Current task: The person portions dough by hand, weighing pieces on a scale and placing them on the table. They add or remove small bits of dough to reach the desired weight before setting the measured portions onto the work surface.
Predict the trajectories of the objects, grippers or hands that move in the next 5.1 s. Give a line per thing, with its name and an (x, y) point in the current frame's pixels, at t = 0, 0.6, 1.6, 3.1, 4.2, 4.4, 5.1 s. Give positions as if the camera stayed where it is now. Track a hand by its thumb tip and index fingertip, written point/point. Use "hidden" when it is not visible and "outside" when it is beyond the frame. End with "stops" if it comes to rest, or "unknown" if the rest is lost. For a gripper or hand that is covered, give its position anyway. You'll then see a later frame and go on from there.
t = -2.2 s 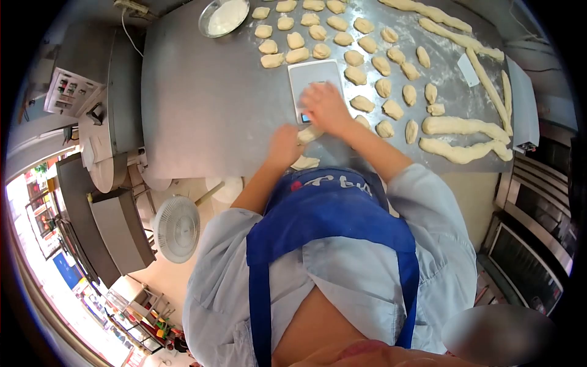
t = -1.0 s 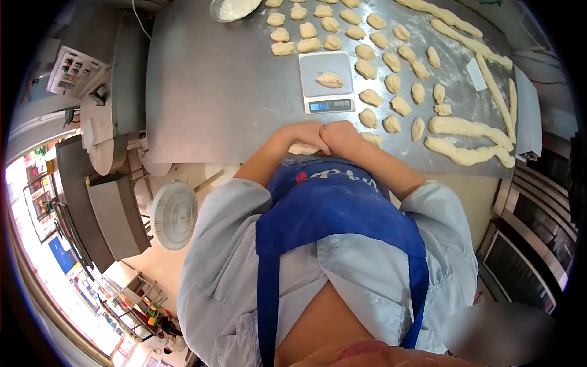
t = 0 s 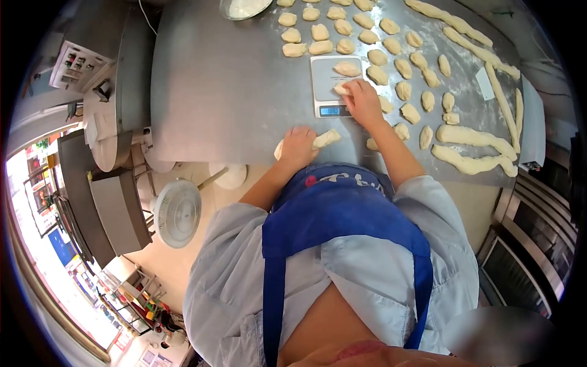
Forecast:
dough strip: (310, 143) (321, 141) (305, 143) (304, 155) (308, 141) (316, 138) (321, 141)
oval dough piece: (343, 88) (354, 128) stops
left hand: (318, 148)/(315, 136) (329, 144)/(328, 142) (339, 147)/(333, 131) (323, 157)/(325, 150) (336, 152)/(333, 130) (325, 147)/(324, 126) (332, 144)/(332, 135)
right hand: (344, 98)/(346, 86) (325, 145)/(319, 130) (321, 100)/(322, 85) (326, 152)/(329, 145) (350, 87)/(353, 83) (349, 85)/(354, 75) (333, 144)/(324, 129)

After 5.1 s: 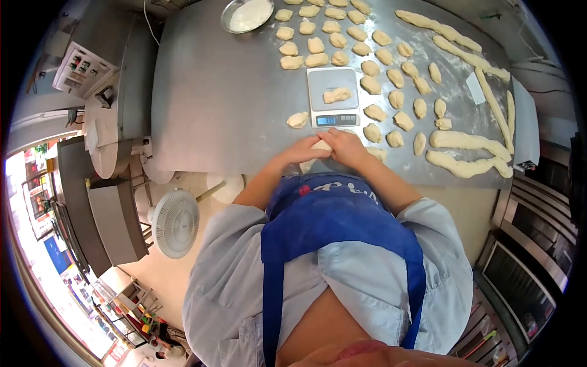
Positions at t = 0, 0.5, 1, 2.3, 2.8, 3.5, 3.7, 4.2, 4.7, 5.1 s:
dough strip: (317, 150) (322, 150) (317, 145) (322, 156) (318, 165) (309, 147) (309, 147) (317, 145) (321, 156) (326, 116)
oblong rough dough piece: (337, 95) (337, 95) (331, 97) (278, 102) stops
plump dough piece: hidden hidden hidden (343, 80) (343, 80) (350, 56) (383, 18) stops
left hand: (328, 152)/(328, 144) (324, 160)/(322, 149) (321, 154)/(317, 134) (326, 166)/(327, 163) (315, 167)/(309, 157) (311, 154)/(308, 138) (311, 152)/(308, 138) (319, 154)/(319, 147) (324, 164)/(323, 153) (333, 124)/(327, 113)
right hand: (329, 152)/(320, 137) (332, 153)/(333, 149) (330, 87)/(329, 67) (334, 161)/(334, 154) (328, 165)/(329, 161) (362, 49)/(361, 50) (388, 14)/(387, 16) (326, 139)/(323, 133) (328, 160)/(324, 152) (339, 93)/(333, 82)

